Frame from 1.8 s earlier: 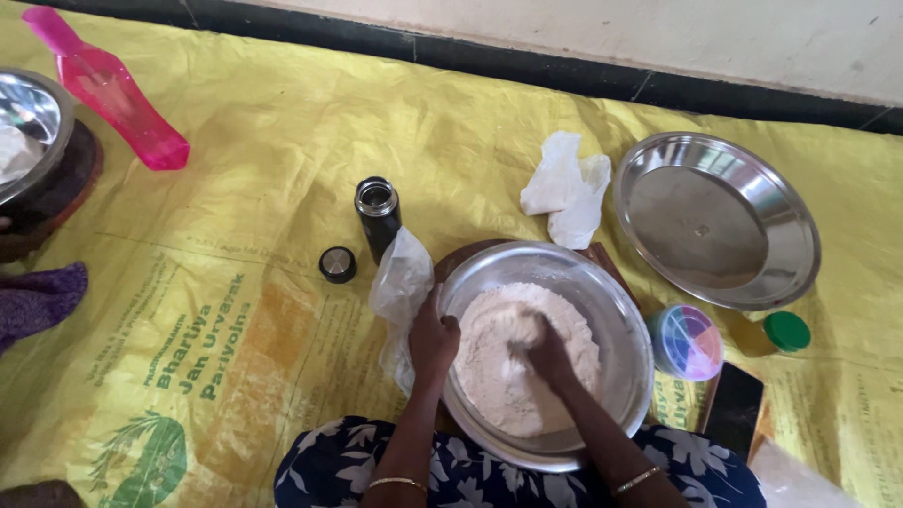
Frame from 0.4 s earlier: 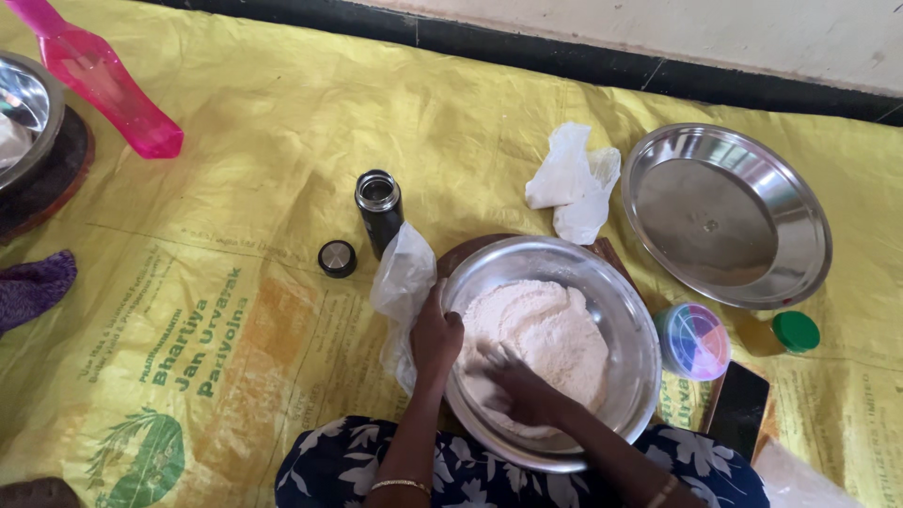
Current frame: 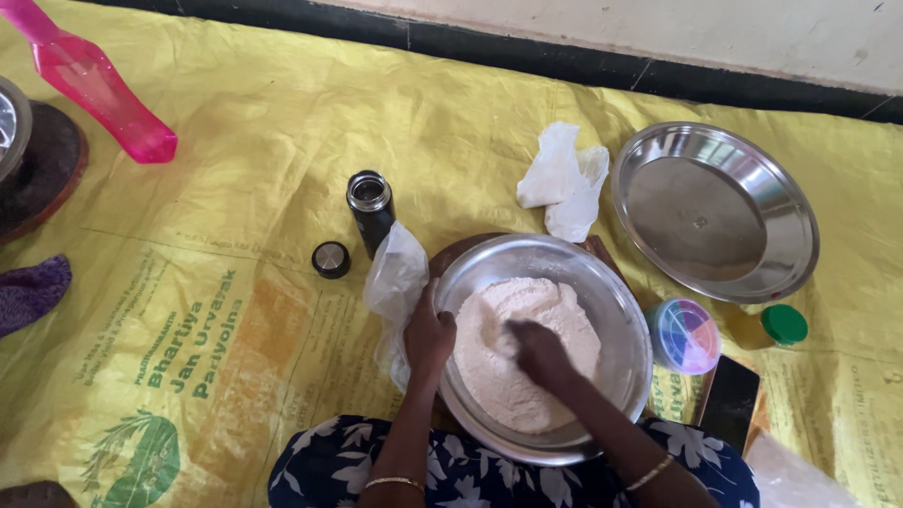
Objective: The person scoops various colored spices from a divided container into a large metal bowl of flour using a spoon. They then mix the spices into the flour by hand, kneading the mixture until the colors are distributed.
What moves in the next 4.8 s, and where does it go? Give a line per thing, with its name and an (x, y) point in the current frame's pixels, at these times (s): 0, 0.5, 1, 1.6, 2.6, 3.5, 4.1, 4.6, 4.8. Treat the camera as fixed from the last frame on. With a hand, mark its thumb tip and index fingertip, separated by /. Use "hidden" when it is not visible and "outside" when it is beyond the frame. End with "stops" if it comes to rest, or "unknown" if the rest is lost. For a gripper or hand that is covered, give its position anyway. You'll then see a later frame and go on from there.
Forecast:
right hand: (522, 351)/(505, 326) (534, 327)/(541, 297) (513, 381)/(499, 347) (517, 384)/(502, 367) (475, 388)/(465, 344) (514, 353)/(530, 321) (511, 390)/(502, 357) (558, 328)/(552, 307) (511, 334)/(515, 313)

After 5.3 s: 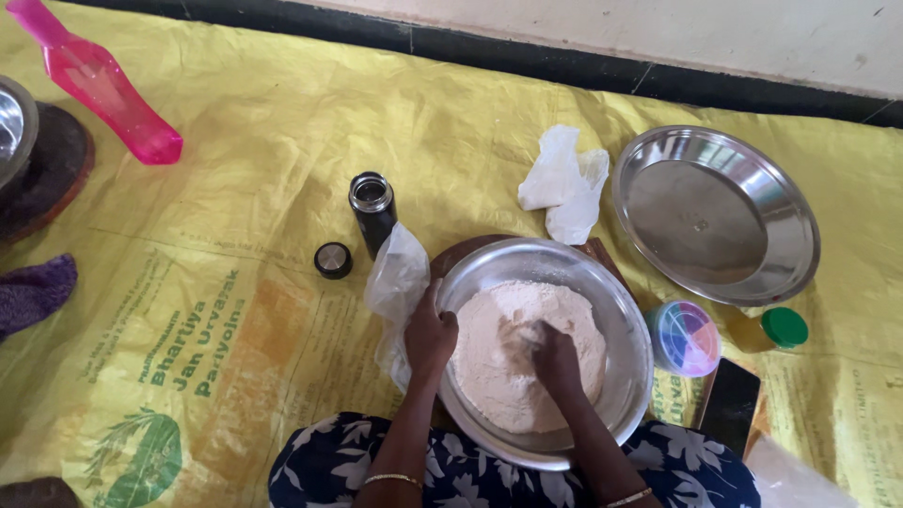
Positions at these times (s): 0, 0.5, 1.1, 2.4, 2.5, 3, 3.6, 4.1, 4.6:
right hand: (534, 345)/(530, 328) (483, 358)/(485, 310) (557, 346)/(554, 310) (518, 383)/(499, 372) (531, 360)/(523, 345) (523, 409)/(528, 349) (496, 373)/(495, 332) (541, 345)/(531, 324) (470, 388)/(461, 348)

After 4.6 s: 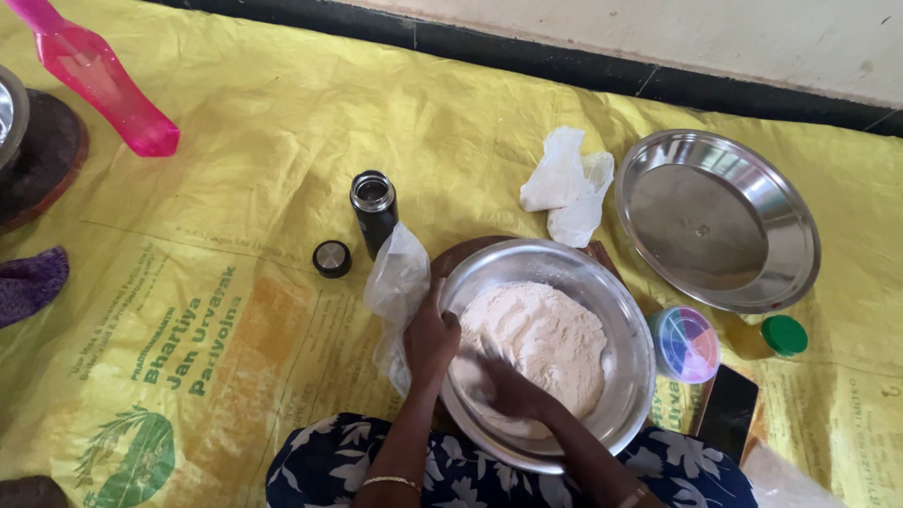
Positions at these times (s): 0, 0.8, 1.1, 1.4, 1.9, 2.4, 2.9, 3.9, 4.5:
right hand: (469, 391)/(461, 350) (505, 333)/(495, 319) (564, 314)/(565, 293) (480, 352)/(487, 299) (553, 334)/(549, 303) (488, 394)/(470, 359) (520, 360)/(534, 305) (512, 406)/(511, 355) (487, 361)/(495, 312)

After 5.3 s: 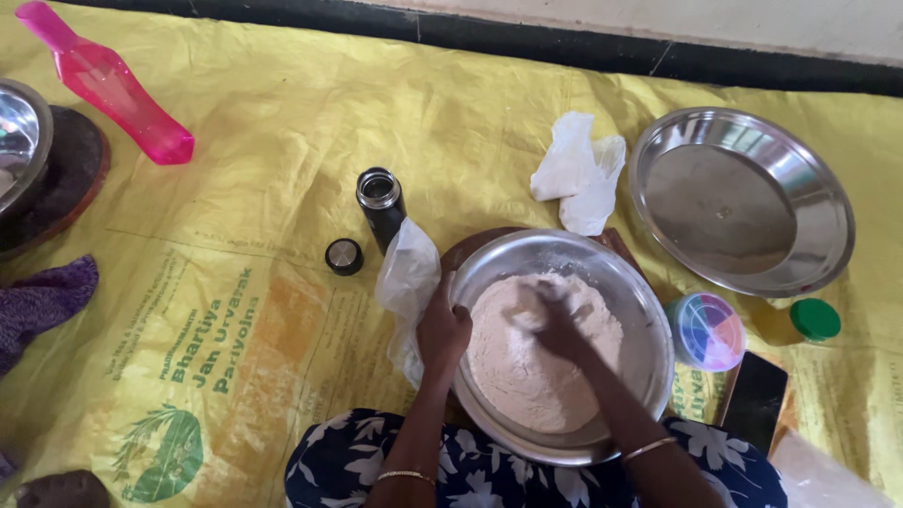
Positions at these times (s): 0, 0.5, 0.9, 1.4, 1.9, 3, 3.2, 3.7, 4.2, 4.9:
right hand: (515, 321)/(523, 283) (564, 371)/(542, 342) (536, 410)/(538, 346) (517, 331)/(530, 301) (566, 362)/(561, 334) (538, 321)/(534, 285) (484, 381)/(479, 326) (565, 335)/(577, 307) (524, 336)/(534, 309) (551, 354)/(537, 337)

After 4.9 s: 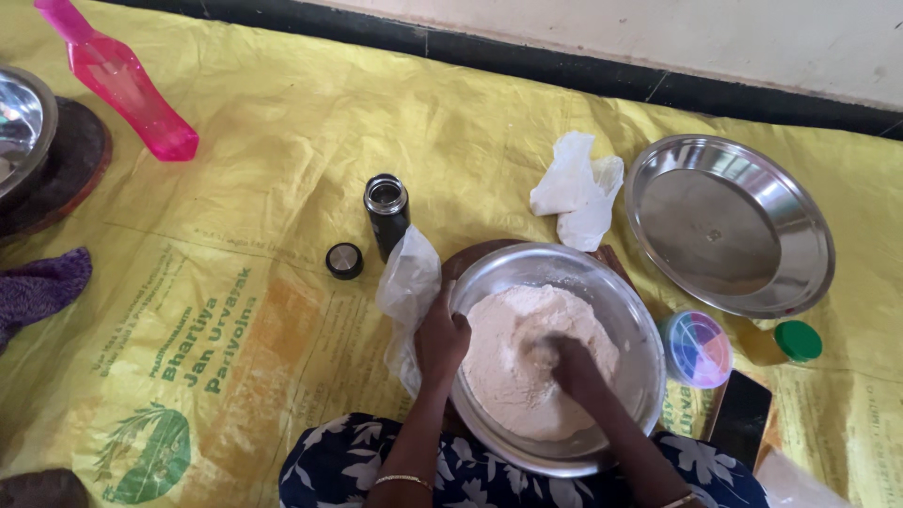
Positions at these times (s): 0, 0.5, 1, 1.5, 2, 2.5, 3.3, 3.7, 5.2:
right hand: (546, 365)/(534, 348) (474, 358)/(483, 308) (576, 344)/(570, 315) (513, 398)/(487, 371) (543, 404)/(541, 342) (535, 328)/(548, 297) (578, 354)/(587, 318) (505, 387)/(505, 342) (523, 423)/(501, 390)

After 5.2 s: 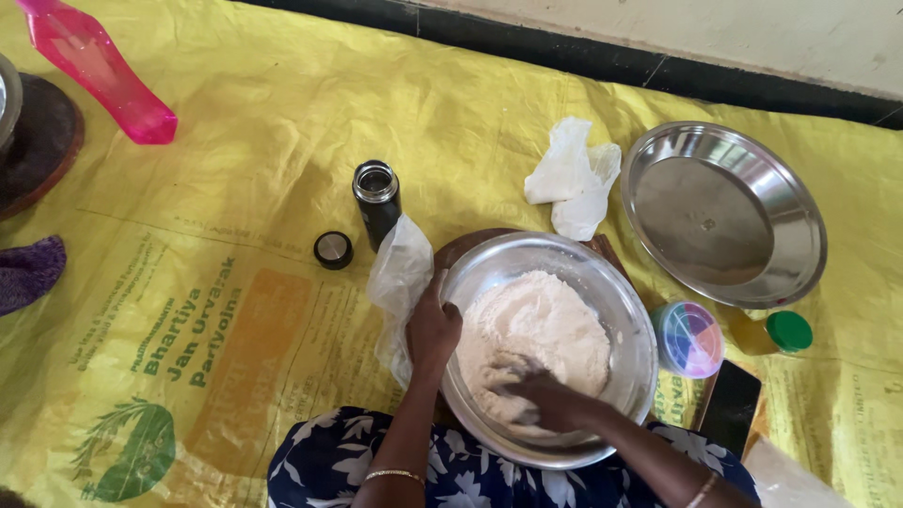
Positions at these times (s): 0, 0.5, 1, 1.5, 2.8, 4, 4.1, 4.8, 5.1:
right hand: (516, 414)/(494, 381) (496, 343)/(482, 324) (548, 382)/(574, 335) (530, 330)/(540, 294) (570, 328)/(562, 312) (504, 370)/(494, 334) (508, 375)/(495, 350) (555, 329)/(550, 307) (549, 328)/(548, 309)

